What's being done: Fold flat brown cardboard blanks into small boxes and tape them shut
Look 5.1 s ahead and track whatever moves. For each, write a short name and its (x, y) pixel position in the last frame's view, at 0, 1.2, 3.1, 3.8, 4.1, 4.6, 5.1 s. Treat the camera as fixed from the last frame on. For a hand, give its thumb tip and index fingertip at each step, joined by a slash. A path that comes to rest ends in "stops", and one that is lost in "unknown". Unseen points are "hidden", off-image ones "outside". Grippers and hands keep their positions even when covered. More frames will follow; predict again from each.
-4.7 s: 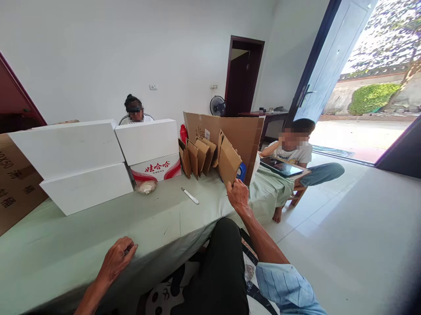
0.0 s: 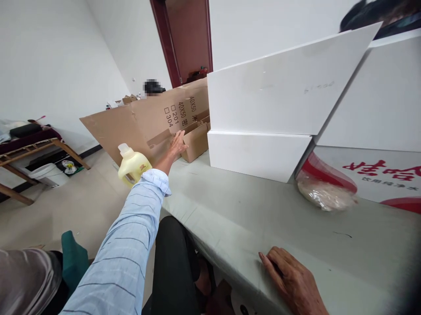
small brown cardboard box: (195, 142) (241, 233) (239, 287) (281, 268) (281, 271) (291, 289) (276, 260)
left hand: (188, 146)/(184, 132) (186, 257)/(189, 267) outside (204, 289)/(209, 259) (201, 284)/(227, 308) (217, 313)/(229, 259) (227, 302)/(228, 238)
right hand: (262, 254)/(271, 270) (285, 299)/(311, 250) outside outside outside/(329, 298) outside outside

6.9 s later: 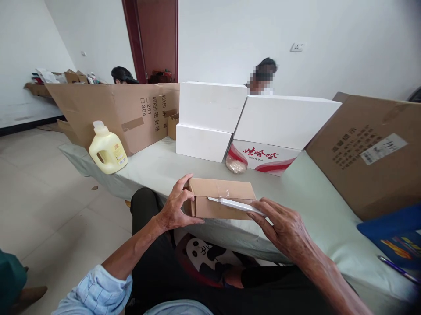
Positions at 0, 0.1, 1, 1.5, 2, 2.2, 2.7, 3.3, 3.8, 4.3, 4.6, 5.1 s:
small brown cardboard box: (222, 198) (223, 199) (219, 199) (220, 199) (217, 196) (215, 196) (215, 197) (215, 197) (219, 194) (220, 191) (217, 189) (219, 194)
white utility knife: (236, 205) (236, 205) (290, 205) (290, 227) stops
left hand: (204, 220)/(192, 202) (203, 220)/(192, 202) (198, 217)/(188, 202) (196, 217)/(192, 199) (193, 217)/(191, 193) (192, 217)/(190, 190) (190, 214)/(190, 176) (200, 196)/(202, 187) (186, 210)/(187, 177) (196, 189)/(178, 167) (195, 178)/(177, 162) (196, 167)/(184, 152)
right hand: (252, 211)/(249, 209) (253, 210)/(250, 209) (293, 211)/(294, 216) (260, 211)/(263, 188) (237, 206)/(237, 193) (239, 203)/(239, 197) (241, 209)/(246, 217) (234, 210)/(234, 214) (244, 202)/(247, 190) (245, 196)/(266, 178) (241, 201)/(243, 202) (245, 211)/(252, 221)

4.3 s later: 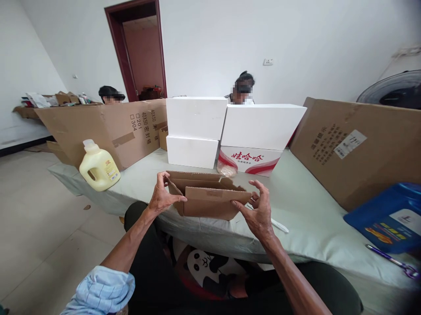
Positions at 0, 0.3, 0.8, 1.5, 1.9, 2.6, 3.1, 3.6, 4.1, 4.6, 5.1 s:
small brown cardboard box: (209, 197) (207, 195) (210, 199) (218, 233) (238, 231) (262, 220) (247, 215) (231, 206) (325, 197) (327, 190) (304, 161)
left hand: (187, 197)/(168, 177) (185, 186)/(167, 173) (185, 176)/(173, 162) (192, 183)/(188, 186) (197, 191)/(193, 190) (201, 206)/(197, 195) (206, 202)/(202, 195) (205, 207)/(207, 197) (185, 200)/(187, 199) (186, 200)/(187, 201) (190, 201)/(189, 203)
right hand: (233, 199)/(250, 180) (230, 204)/(233, 205) (234, 214)/(243, 223) (245, 239)/(252, 251) (251, 243)/(250, 252) (260, 251)/(251, 253) (257, 249)/(254, 253) (258, 249)/(258, 255) (310, 237)/(311, 257) (315, 220)/(313, 233) (295, 186)/(300, 191)

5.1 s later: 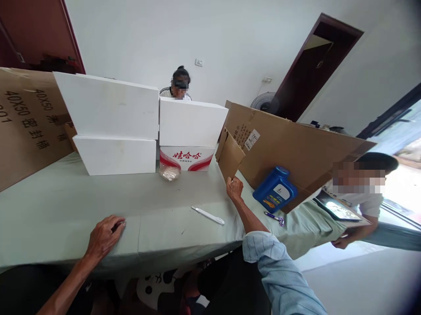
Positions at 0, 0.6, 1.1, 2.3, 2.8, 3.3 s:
small brown cardboard box: (230, 157) (218, 154) (217, 154) (206, 158) stops
left hand: (124, 222)/(125, 223) (124, 224)/(125, 225) (125, 223)/(125, 225) (128, 219)/(131, 217) (128, 217)/(130, 215) (125, 217)/(126, 219)
right hand: (224, 175)/(227, 179) (215, 166)/(217, 169) (216, 168)/(218, 170) (205, 170)/(208, 174) (151, 214)/(150, 214) (152, 212)/(154, 216)

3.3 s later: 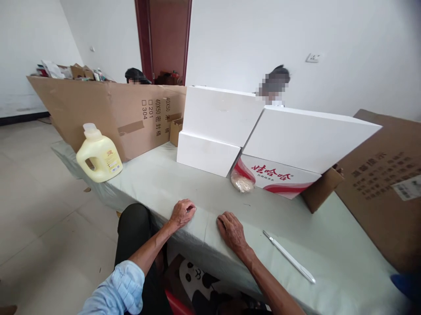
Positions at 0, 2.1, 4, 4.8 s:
small brown cardboard box: (176, 131) (170, 139) (210, 219) (230, 227)
left hand: (194, 209)/(194, 212) (163, 139)/(163, 140) (189, 246)/(186, 193) (187, 261)/(200, 218)
right hand: (219, 218)/(218, 223) (213, 213)/(211, 214) (226, 243)/(233, 209) (260, 240)/(242, 233)

